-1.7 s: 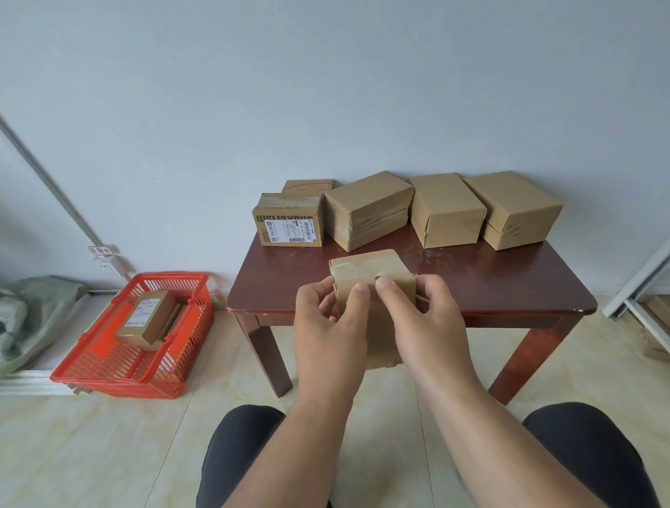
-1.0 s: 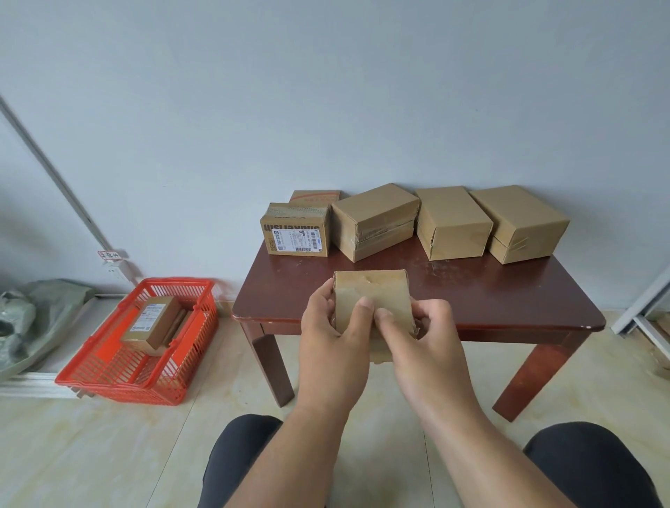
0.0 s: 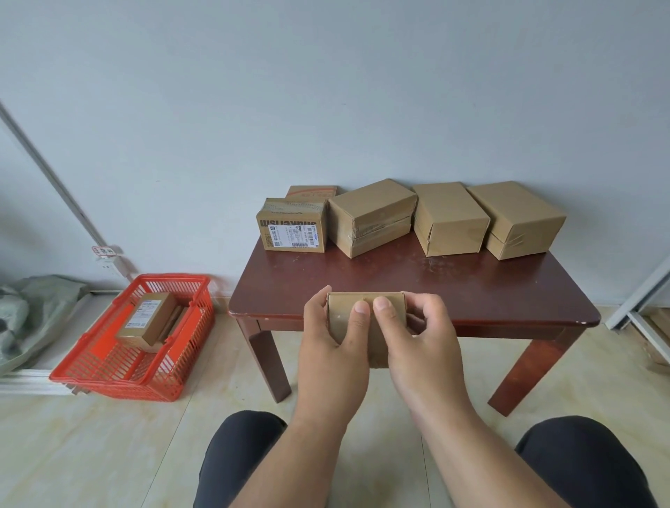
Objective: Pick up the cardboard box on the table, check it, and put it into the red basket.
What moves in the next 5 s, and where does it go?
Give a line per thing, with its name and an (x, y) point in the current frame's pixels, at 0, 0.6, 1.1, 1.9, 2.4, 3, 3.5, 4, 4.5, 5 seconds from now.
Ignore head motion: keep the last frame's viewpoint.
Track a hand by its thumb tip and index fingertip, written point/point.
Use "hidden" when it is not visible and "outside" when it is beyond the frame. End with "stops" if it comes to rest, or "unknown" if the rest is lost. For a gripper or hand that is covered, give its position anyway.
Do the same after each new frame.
small cardboard box with white label: (367, 327) (367, 321) (369, 317) (365, 325) (358, 333) (362, 333) (360, 311) (361, 298) (363, 308) (359, 307)
left hand: (361, 303)/(337, 286) (360, 301)/(334, 286) (362, 319)/(346, 296) (356, 301)/(347, 285) (349, 293)/(351, 295) (348, 290)/(338, 285) (347, 308)/(334, 287) (351, 286)/(327, 276) (355, 291)/(330, 278) (360, 303)/(335, 293)
right hand: (379, 298)/(392, 298) (379, 304)/(389, 281) (378, 309)/(389, 290) (369, 310)/(378, 288) (367, 307)/(378, 290) (369, 301)/(380, 302) (363, 311)/(379, 305) (365, 297)/(387, 297) (369, 285)/(386, 272) (374, 278)/(391, 281)

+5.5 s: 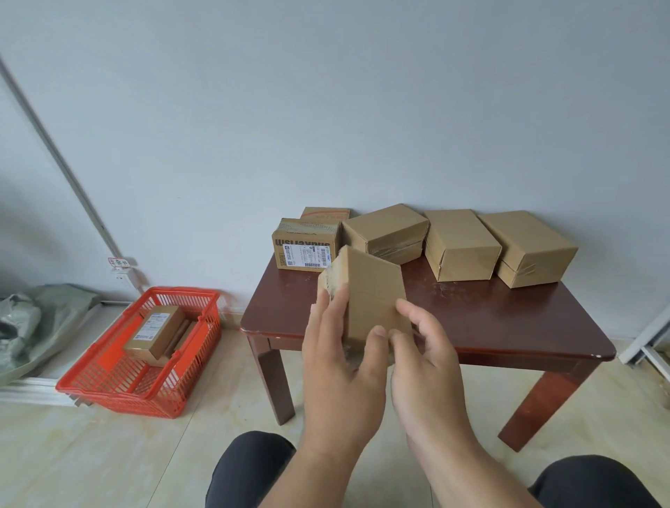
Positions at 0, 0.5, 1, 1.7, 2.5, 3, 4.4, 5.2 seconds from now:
small cardboard box with white label: (366, 302) (365, 311) (310, 279) (213, 119) (42, 147) (53, 225) (137, 376) (137, 379)
left hand: (379, 325)/(358, 281) (340, 333)/(313, 292) (315, 296)/(291, 269) (218, 111)/(180, 94) (0, 136)/(3, 124) (13, 228)/(27, 218) (117, 376)/(131, 370) (77, 268)/(87, 268)
right hand: (389, 327)/(389, 302) (398, 313)/(371, 316) (342, 287)/(341, 273) (252, 121)/(227, 101) (56, 144)/(49, 142) (59, 224)/(53, 208) (134, 377)/(141, 375) (119, 286)/(126, 294)

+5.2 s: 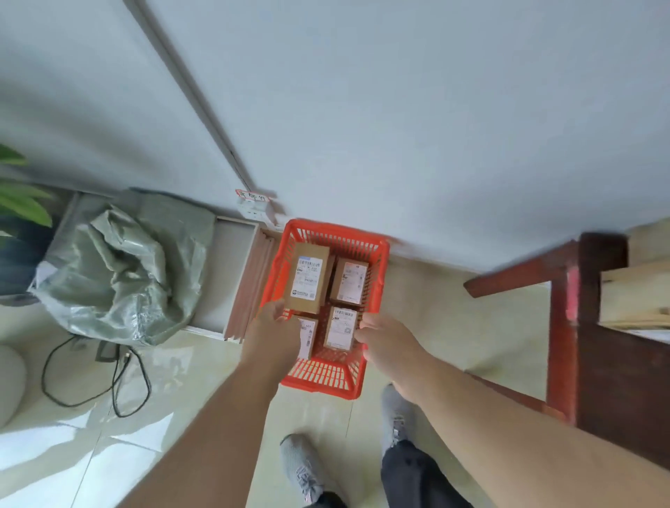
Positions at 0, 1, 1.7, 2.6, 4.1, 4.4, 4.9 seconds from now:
cardboard box printed 'shakerism': (636, 301) (636, 301) (636, 301) (636, 301) outside outside outside
left hand: (291, 320)/(289, 297) outside outside outside outside outside outside
right hand: (354, 339)/(349, 330) outside outside outside outside outside outside

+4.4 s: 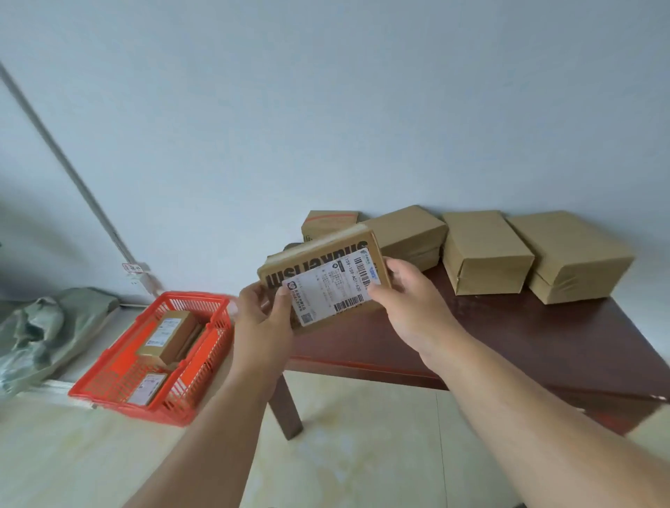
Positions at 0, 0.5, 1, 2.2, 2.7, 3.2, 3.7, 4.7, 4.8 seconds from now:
cardboard box printed 'shakerism': (325, 278) (398, 367) (408, 364) (427, 440) (436, 463) (433, 489) outside outside outside
left hand: (281, 283)/(273, 281) (343, 427)/(324, 406) (387, 476)/(380, 423) outside/(395, 465) outside/(424, 482) outside/(392, 494) outside/(406, 474) (452, 507)/(410, 476) (449, 492)/(406, 463)
right hand: (372, 287)/(368, 260) (442, 334)/(461, 273) (444, 428)/(472, 316) outside/(473, 428) outside/(498, 452) outside/(497, 479) outside/(476, 461) (478, 488)/(498, 480) (481, 478)/(499, 477)

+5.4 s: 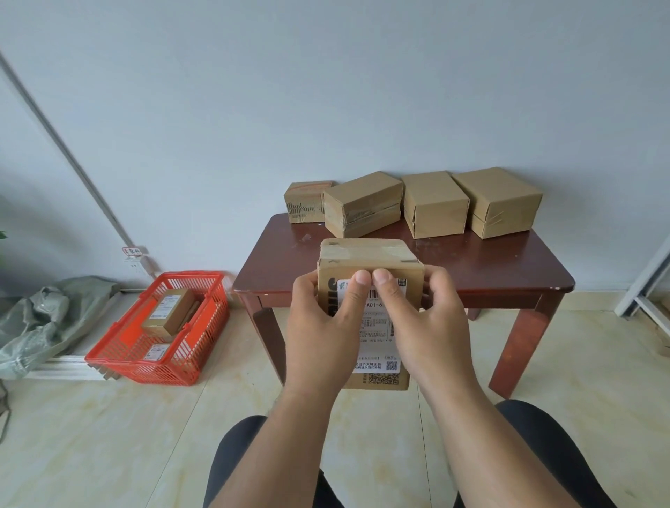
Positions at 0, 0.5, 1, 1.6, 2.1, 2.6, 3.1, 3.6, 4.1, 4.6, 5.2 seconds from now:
cardboard box printed 'shakerism': (372, 312) (367, 280) (371, 277) (357, 243) (361, 226) (348, 224) (348, 208) (348, 204) (348, 208) (345, 215) (346, 230)
left hand: (360, 268)/(341, 279) (366, 288)/(336, 276) (366, 290)/(344, 258) (353, 232)/(322, 224) (351, 193)/(329, 183) (335, 210)/(312, 203) (340, 225)/(318, 200) (343, 224)/(322, 192) (341, 215)/(311, 200) (337, 208)/(330, 202) (335, 205)/(313, 210)
right hand: (382, 271)/(397, 272) (379, 287)/(394, 267) (378, 279)/(404, 266) (367, 229)/(388, 222) (367, 197)/(379, 196) (356, 225)/(378, 207) (360, 232)/(378, 201) (354, 234)/(388, 195) (353, 222)/(381, 206) (350, 217)/(371, 199) (351, 206)/(368, 214)

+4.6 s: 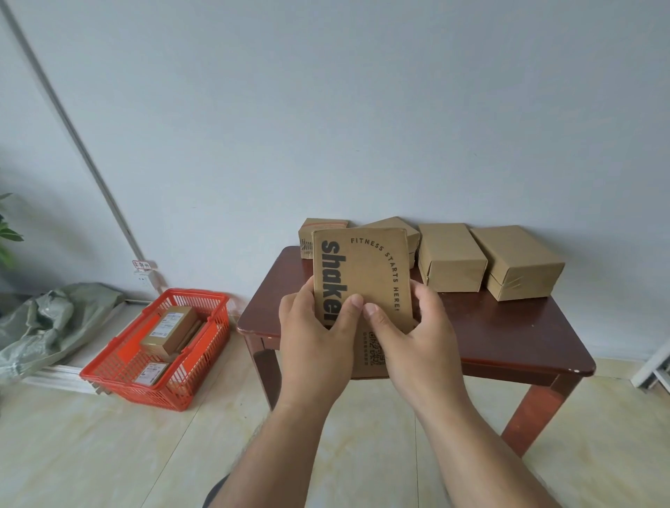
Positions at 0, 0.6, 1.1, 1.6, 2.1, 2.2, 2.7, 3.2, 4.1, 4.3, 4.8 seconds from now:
cardboard box printed 'shakerism': (363, 300) (363, 317) (365, 319) (362, 326) (360, 318) (363, 316) (362, 298) (365, 310) (357, 316) (357, 317) (353, 304)
left hand: (356, 293)/(350, 285) (355, 291)/(330, 292) (354, 284)/(337, 276) (355, 278)/(334, 271) (353, 288)/(330, 276) (354, 293)/(330, 281) (359, 315)/(327, 292) (356, 307)/(330, 284) (340, 294)/(316, 281) (351, 307)/(324, 286) (350, 324)/(321, 292)
right hand: (369, 302)/(392, 283) (371, 295)/(387, 297) (370, 289)/(390, 278) (370, 287)/(386, 289) (369, 293)/(386, 296) (372, 284)/(388, 288) (367, 298)/(394, 295) (368, 297)/(386, 281) (364, 303)/(388, 310) (369, 296)/(388, 304) (363, 320)/(380, 291)

